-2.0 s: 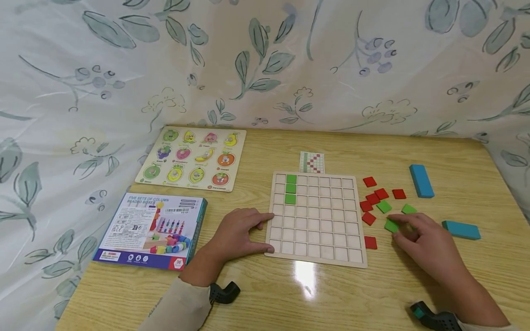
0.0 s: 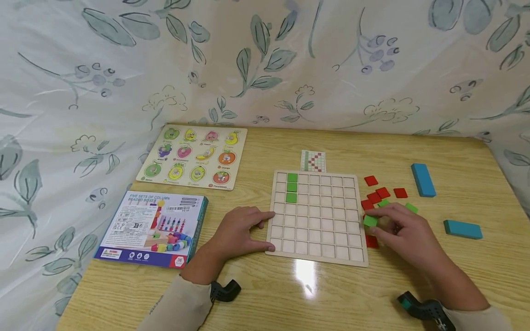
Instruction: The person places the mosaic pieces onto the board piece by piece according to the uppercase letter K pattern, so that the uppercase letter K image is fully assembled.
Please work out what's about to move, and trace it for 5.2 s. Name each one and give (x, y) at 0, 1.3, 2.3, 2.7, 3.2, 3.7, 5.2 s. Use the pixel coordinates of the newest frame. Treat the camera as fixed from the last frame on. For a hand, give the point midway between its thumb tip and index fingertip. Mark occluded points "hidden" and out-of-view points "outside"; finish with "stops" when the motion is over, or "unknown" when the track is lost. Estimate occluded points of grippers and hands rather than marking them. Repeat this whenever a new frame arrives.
green square tile: (370, 221) (338, 212) (325, 211) (318, 208) (304, 208) (293, 209) (291, 209)
right hand: (371, 222) (337, 213) (325, 212) (319, 210) (305, 209) (293, 211) (290, 211)

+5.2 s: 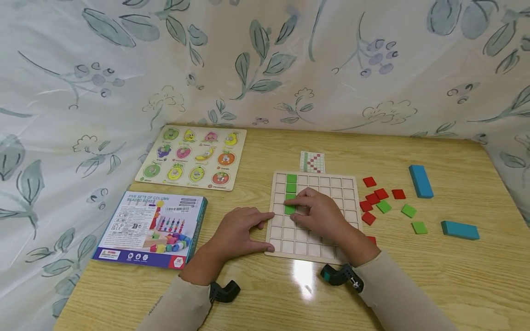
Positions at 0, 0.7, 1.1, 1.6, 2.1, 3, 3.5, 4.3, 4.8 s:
right hand: (289, 212) (290, 212) (291, 213) (297, 211) (308, 211) (336, 207) (357, 205) (385, 207) (387, 209)

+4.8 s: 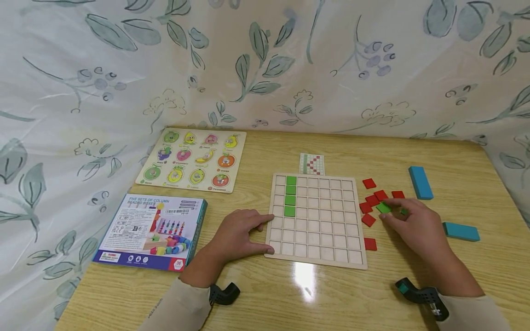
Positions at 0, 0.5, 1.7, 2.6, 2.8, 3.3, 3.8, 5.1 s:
green square tile: (383, 209) (384, 209) (362, 210) (340, 212) (335, 212) (326, 213) (313, 214) (289, 222)
right hand: (387, 210) (388, 210) (364, 211) (341, 212) (336, 213) (326, 215) (314, 216) (290, 224)

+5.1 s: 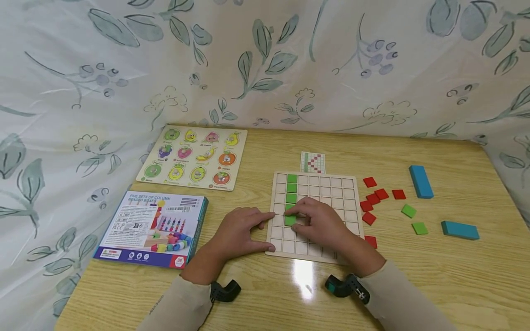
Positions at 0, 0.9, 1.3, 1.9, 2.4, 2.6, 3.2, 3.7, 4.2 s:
right hand: (291, 223) (290, 224) (291, 225) (301, 226) (320, 224) (329, 224) (357, 223) (390, 223) (408, 226)

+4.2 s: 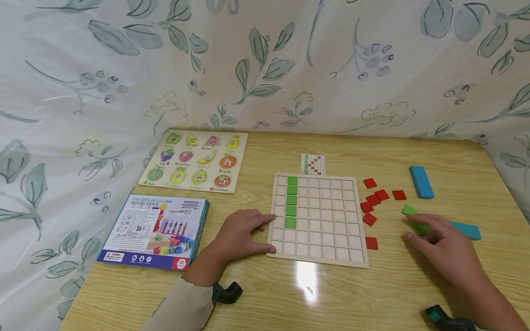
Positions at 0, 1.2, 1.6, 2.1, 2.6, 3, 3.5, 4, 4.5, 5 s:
green square tile: (421, 228) (424, 236) (422, 236) (413, 235) (399, 232) (384, 232) (363, 232) (342, 234) (321, 237) (298, 238)
right hand: (409, 226) (426, 235) (423, 236) (413, 234) (397, 232) (382, 232) (361, 233) (340, 236) (318, 240) (294, 241)

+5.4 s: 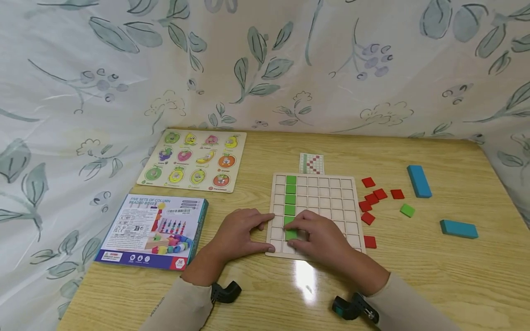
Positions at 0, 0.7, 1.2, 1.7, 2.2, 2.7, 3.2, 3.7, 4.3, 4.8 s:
right hand: (287, 238) (285, 238) (284, 238) (284, 239) (286, 238) (293, 235) (305, 232) (319, 230) (344, 223) (372, 214)

